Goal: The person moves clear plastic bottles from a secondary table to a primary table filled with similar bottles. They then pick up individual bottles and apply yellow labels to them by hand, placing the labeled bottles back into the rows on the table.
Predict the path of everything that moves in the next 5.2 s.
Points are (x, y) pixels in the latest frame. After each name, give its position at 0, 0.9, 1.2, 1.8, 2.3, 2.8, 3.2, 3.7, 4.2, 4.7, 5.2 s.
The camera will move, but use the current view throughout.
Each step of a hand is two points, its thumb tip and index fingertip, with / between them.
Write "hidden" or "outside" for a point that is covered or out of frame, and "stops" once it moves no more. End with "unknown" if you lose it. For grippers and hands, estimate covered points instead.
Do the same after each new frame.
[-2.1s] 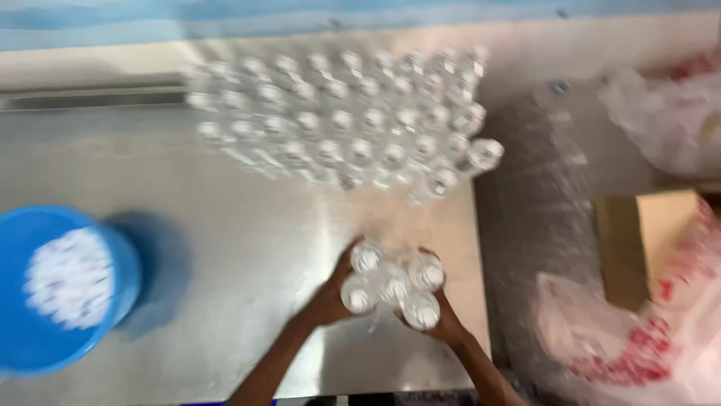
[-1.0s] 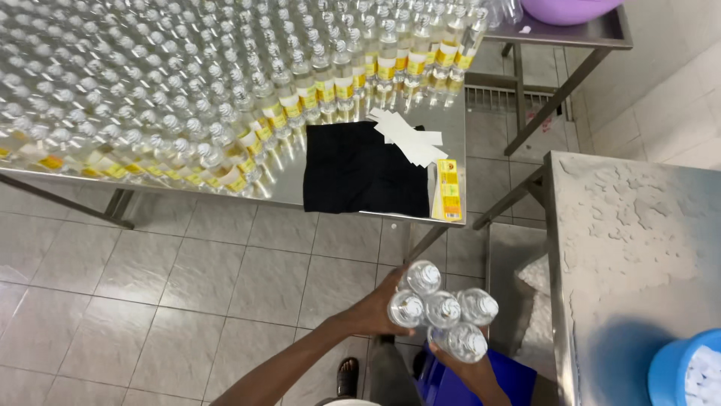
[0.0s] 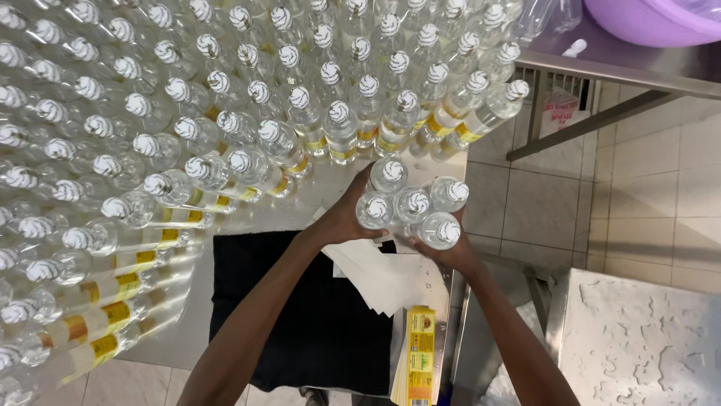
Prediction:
bunch of five clear bottles: (412, 204) (403, 140) (399, 127) (376, 144) (408, 158) stops
left hand: (386, 242)/(375, 168) (396, 183)/(371, 115) (398, 177)/(382, 117) (376, 191)/(354, 144) (380, 297)/(352, 239) outside outside outside outside outside outside
right hand: (409, 248)/(419, 223) (396, 178)/(441, 127) (383, 163)/(435, 115) (368, 181)/(408, 127) (467, 358)/(498, 335) outside outside outside outside outside outside

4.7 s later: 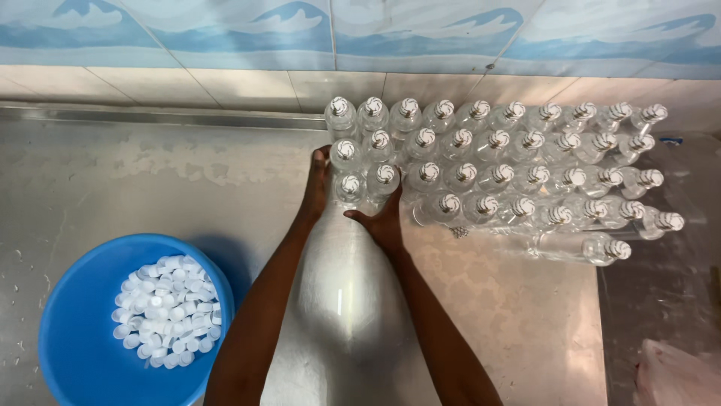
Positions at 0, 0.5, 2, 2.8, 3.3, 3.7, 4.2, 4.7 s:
bunch of four clear bottles: (365, 169) (347, 162) (262, 309) outside outside outside outside outside
left hand: (319, 148)/(340, 142) (359, 213)/(316, 143) (255, 377)/(231, 343) outside outside outside outside (134, 354)/(149, 343)
right hand: (342, 216)/(401, 171) (347, 203)/(374, 132) (289, 341)/(270, 278) outside outside outside outside (215, 290)/(215, 276)

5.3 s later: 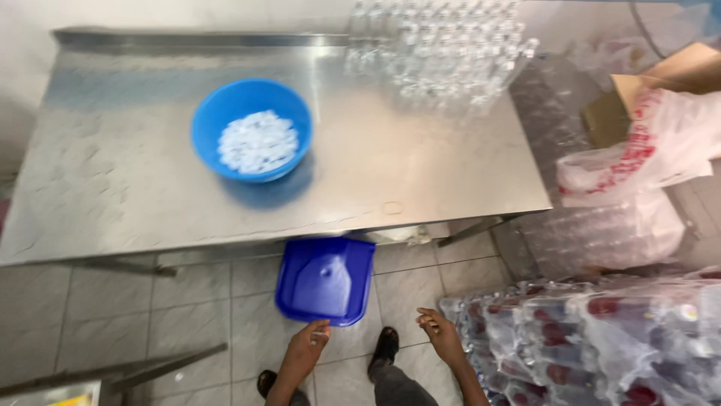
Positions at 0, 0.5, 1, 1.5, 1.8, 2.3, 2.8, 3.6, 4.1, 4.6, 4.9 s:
bunch of four clear bottles: (426, 77) (426, 77) (426, 77) (425, 67) (421, 73) (423, 86) (432, 97) (346, 325) (309, 365) (389, 352) (426, 341)
clear plastic bottle: hidden hidden hidden (415, 58) (414, 69) (416, 85) (426, 102) (358, 367) outside (389, 397) (417, 381)
left hand: (329, 336)/(332, 327) (415, 285)/(415, 280) (412, 136)/(394, 126) (430, 68)/(395, 38) (428, 81)/(403, 43) (426, 95)/(414, 60) (439, 106)/(420, 61) (393, 390)/(312, 365) outside outside/(346, 375) outside/(391, 348)
right hand: (421, 321)/(416, 311) (485, 244)/(479, 236) (459, 126)/(459, 118) (429, 78)/(458, 62) (420, 76)/(456, 61) (416, 100)/(445, 69) (432, 121)/(449, 76) (377, 347)/(344, 298) (339, 384)/(312, 314) (406, 386)/(394, 306) (436, 379)/(437, 302)

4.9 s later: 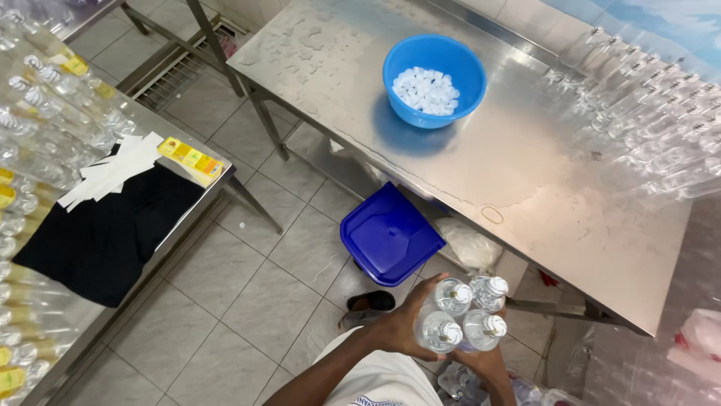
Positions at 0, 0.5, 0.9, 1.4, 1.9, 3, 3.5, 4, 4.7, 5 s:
bunch of four clear bottles: (464, 314) (402, 279) (231, 255) (153, 174) (154, 102) (128, 118) stops
black cloth: (107, 231) (107, 231) (107, 231) (107, 231) (107, 231) (107, 231) (122, 220) (144, 224) (136, 221) (136, 218)
clear plastic bottle: (437, 332) (387, 305) (233, 286) (154, 202) (161, 127) (140, 142) (138, 136) stops
left hand: (441, 366)/(444, 282) (393, 336)/(372, 260) (236, 293)/(186, 251) (135, 198)/(97, 157) (154, 117)/(111, 94) (163, 134)/(105, 141) (110, 247)/(107, 247) (155, 245)/(156, 244) (137, 229)/(120, 225) (117, 190)/(109, 187)
right hand: (446, 353)/(490, 303) (401, 323)/(422, 264) (263, 287)/(265, 226) (188, 215)/(198, 153) (183, 132)/(185, 110) (151, 133)/(126, 86) (170, 186)/(162, 183) (151, 208)/(149, 206) (155, 212)/(152, 202) (145, 150)/(160, 135)

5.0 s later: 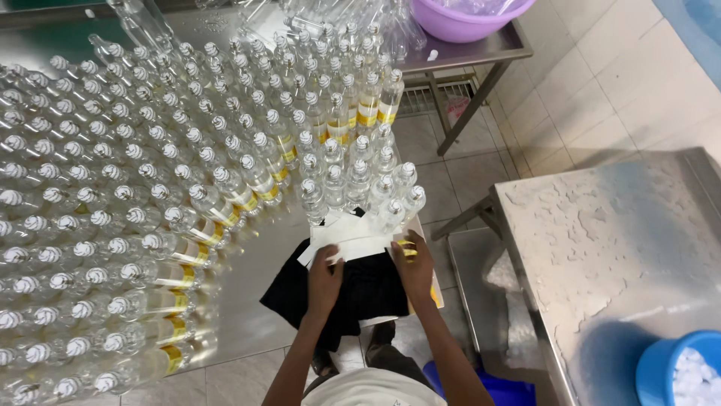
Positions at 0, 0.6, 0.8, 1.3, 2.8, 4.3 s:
clear plastic bottle: (388, 219) (337, 250) (344, 278) (358, 281) stops
yellow label: (417, 272) (416, 274) (420, 267) (388, 290) (322, 329) (397, 274)
left hand: (343, 260)/(338, 250) (356, 255)/(334, 254) (358, 270)/(339, 271) (364, 286)/(367, 278) (309, 333)/(314, 324) (400, 298)/(382, 269)
right hand: (393, 250)/(410, 238) (416, 277)/(424, 268) (420, 273)/(427, 267) (389, 292)/(389, 278) (317, 339)/(320, 320) (402, 277)/(404, 283)

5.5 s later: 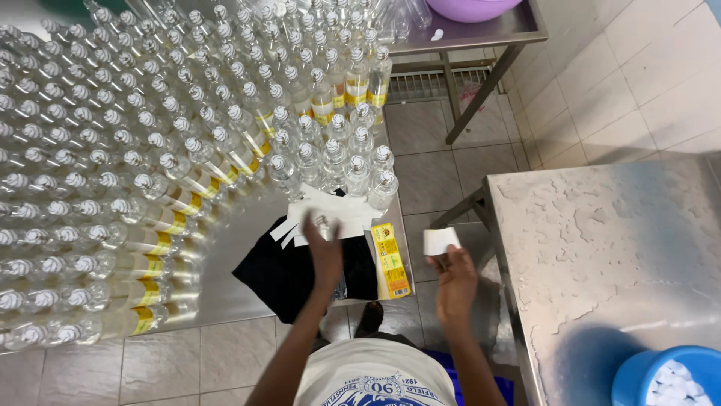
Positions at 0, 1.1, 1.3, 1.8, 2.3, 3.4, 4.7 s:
clear plastic bottle: (332, 268) (332, 268) (332, 268) (332, 268) (330, 257) (240, 293) hidden
yellow label: (440, 241) (328, 279) (331, 279) (331, 279) (332, 276) (258, 300) hidden
left hand: (337, 229)/(316, 223) (319, 283)/(318, 283) (326, 282)/(322, 284) (327, 281)/(316, 282) (328, 281)/(309, 280) (276, 305)/(255, 284) (232, 294)/(232, 280)
right hand: (450, 255)/(448, 259) (346, 279)/(347, 284) (344, 278)/(350, 277) (344, 277)/(351, 278) (328, 287)/(350, 282) (257, 322)/(257, 282) (303, 218)/(316, 208)

